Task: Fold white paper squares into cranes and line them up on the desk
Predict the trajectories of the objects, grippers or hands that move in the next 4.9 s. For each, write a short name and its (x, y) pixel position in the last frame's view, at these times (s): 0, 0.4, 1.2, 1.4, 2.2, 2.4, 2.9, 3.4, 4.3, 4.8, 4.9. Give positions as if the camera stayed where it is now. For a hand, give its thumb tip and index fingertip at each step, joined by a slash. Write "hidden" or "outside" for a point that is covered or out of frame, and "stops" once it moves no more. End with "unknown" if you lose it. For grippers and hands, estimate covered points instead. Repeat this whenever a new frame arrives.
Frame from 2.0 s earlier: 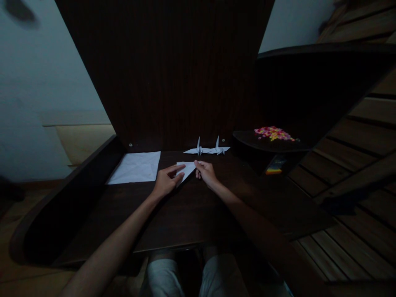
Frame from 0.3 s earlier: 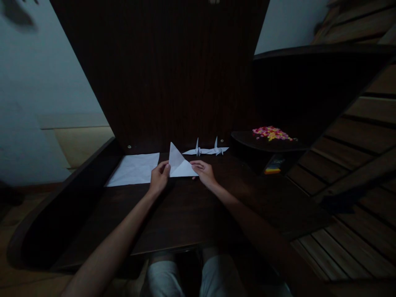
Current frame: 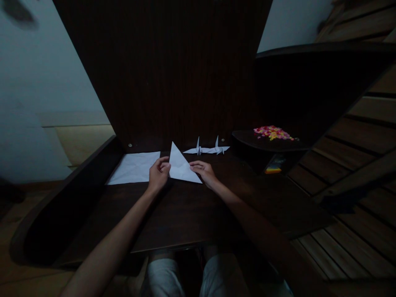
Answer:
white origami paper: (180, 167) (181, 168) (183, 166) (183, 165) (187, 163) (188, 162) (187, 170) (191, 166) (192, 165) (180, 158) (182, 161)
left hand: (172, 165)/(169, 159) (173, 164)/(171, 161) (175, 167)/(172, 165) (175, 166)/(174, 165) (176, 167)/(172, 166) (171, 168)/(171, 168) (172, 165)/(176, 175) (188, 185)/(184, 176) (174, 168)/(176, 167) (163, 157)/(160, 159) (164, 158)/(162, 160)
right hand: (190, 168)/(190, 165) (188, 169)/(190, 169) (191, 166)/(192, 167) (192, 165)/(193, 165) (195, 164)/(195, 166) (196, 163)/(197, 166) (196, 163)/(199, 165) (196, 162)/(202, 166) (199, 160)/(197, 160) (201, 160)/(201, 159) (207, 156)/(205, 156)

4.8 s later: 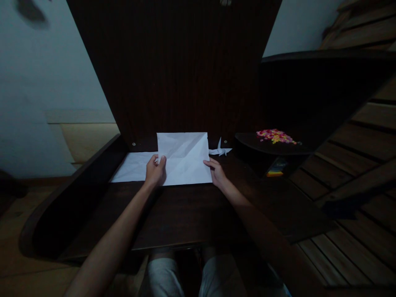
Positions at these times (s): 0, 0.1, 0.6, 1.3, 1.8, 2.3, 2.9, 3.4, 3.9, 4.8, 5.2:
white origami paper: (184, 158) (186, 161) (190, 170) (192, 155) (190, 163) (190, 165) (188, 170) (188, 171) (186, 171) (190, 176) (189, 174)
left hand: (167, 157)/(164, 159) (168, 158)/(165, 160) (175, 166)/(173, 166) (169, 159)/(172, 161) (173, 161)/(172, 160) (177, 165)/(173, 162) (179, 177)/(176, 169) (182, 178)/(181, 175) (181, 179)/(184, 177) (182, 174)/(179, 184) (184, 176)/(182, 183)
right hand: (205, 161)/(204, 159) (210, 157)/(209, 157) (210, 161)/(214, 144) (212, 156)/(214, 153) (207, 158)/(208, 156) (201, 163)/(203, 160) (196, 175)/(197, 168) (195, 176)/(196, 168) (192, 187)/(190, 179) (192, 187)/(191, 173) (191, 184)/(191, 172)

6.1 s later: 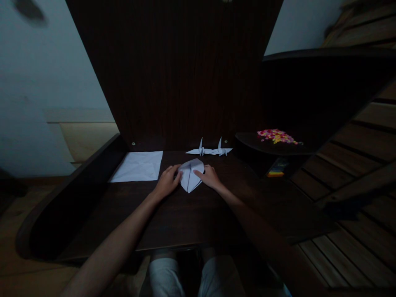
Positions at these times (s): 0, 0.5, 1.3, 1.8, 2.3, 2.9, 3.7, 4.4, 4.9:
white origami paper: (191, 175) (190, 178) (190, 181) (191, 185) (191, 186) (192, 178) (189, 181) (189, 178) (189, 177)
left hand: (182, 173)/(183, 166) (177, 169)/(180, 166) (175, 169)/(181, 172) (181, 181)/(188, 174) (184, 186)/(190, 175) (184, 181)/(185, 175) (187, 183)/(188, 178) (190, 191)/(189, 180) (188, 184)/(188, 182)
right hand: (195, 171)/(197, 174) (197, 172)/(196, 175) (198, 179)/(189, 170) (198, 187)/(188, 177) (193, 187)/(186, 176) (197, 173)/(196, 168) (197, 177)/(191, 174) stops

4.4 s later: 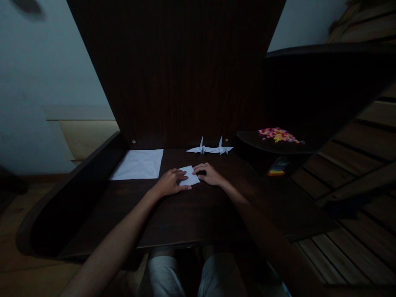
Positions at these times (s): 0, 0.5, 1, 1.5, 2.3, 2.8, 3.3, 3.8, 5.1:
left hand: (190, 189)/(189, 179) (188, 182)/(189, 181) (187, 179)/(190, 169) (186, 182)/(191, 180) (186, 182)/(178, 160) (183, 178)/(182, 167) (184, 178)/(184, 164) (183, 176)/(181, 162) (184, 179)/(188, 174)
right hand: (199, 177)/(193, 175) (198, 177)/(193, 173) (194, 173)/(193, 173) (195, 174)/(197, 174) (191, 177)/(190, 176) (191, 178)/(187, 174) (190, 180)/(187, 173) (190, 180)/(185, 172) (189, 178)/(188, 173)

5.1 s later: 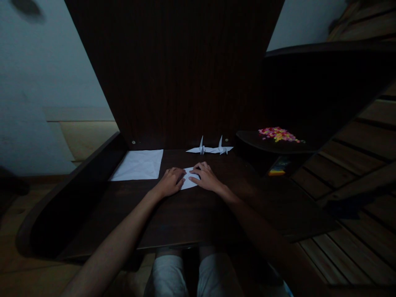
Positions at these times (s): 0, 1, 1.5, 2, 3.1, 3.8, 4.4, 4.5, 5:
left hand: (184, 180)/(188, 174) (186, 178)/(183, 167) (185, 179)/(183, 162) (183, 176)/(186, 167) (187, 175)/(184, 163) (186, 174)/(181, 161) (185, 171)/(185, 168) (185, 171)/(185, 169) (191, 173)/(191, 167)
right hand: (189, 179)/(188, 173) (191, 178)/(188, 175) (190, 179)/(187, 165) (193, 175)/(197, 155) (192, 176)/(191, 168) (192, 173)/(192, 168) (191, 172)/(191, 168) stops

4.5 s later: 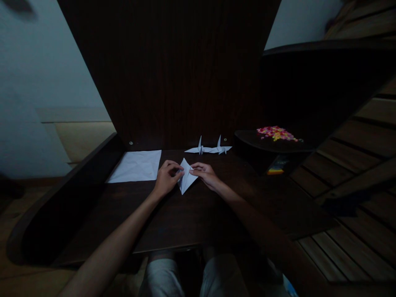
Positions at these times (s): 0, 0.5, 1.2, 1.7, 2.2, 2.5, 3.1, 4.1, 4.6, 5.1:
left hand: (183, 172)/(184, 169) (189, 174)/(190, 167) (192, 181)/(191, 171) (186, 172)/(183, 165) (185, 171)/(180, 162) (184, 171)/(179, 162) (185, 173)/(174, 160) (189, 177)/(187, 166) (189, 180)/(189, 168) (189, 178)/(187, 172)
right hand: (190, 172)/(190, 168) (190, 170)/(189, 167) (189, 172)/(187, 168) (191, 169)/(192, 161) (196, 168)/(193, 161) (200, 170)/(194, 167) (194, 173)/(191, 173) (192, 168)/(193, 166) (193, 168)/(196, 160) (190, 172)/(191, 166)

